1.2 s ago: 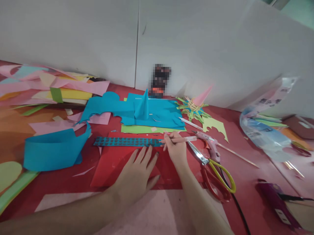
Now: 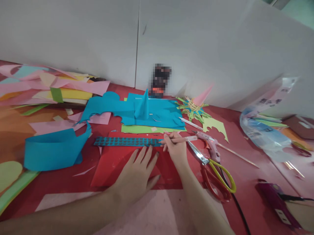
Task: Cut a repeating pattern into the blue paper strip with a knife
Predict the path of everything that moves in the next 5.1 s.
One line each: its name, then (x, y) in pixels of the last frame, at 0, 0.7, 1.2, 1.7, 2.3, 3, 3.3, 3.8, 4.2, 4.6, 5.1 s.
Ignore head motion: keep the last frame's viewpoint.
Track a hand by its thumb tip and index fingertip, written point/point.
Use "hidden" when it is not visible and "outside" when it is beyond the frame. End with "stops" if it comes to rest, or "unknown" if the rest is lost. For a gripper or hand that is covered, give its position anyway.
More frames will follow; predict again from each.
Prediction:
left hand: (159, 174)/(157, 155) (159, 173)/(156, 154) (158, 175)/(159, 157) (163, 161)/(162, 160) (162, 162)/(162, 164) (159, 161)/(161, 166) stops

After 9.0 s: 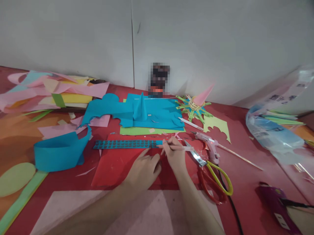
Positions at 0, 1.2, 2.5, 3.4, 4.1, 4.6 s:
right hand: (163, 141)/(168, 148) (170, 135)/(169, 142) (166, 137)/(170, 145) stops

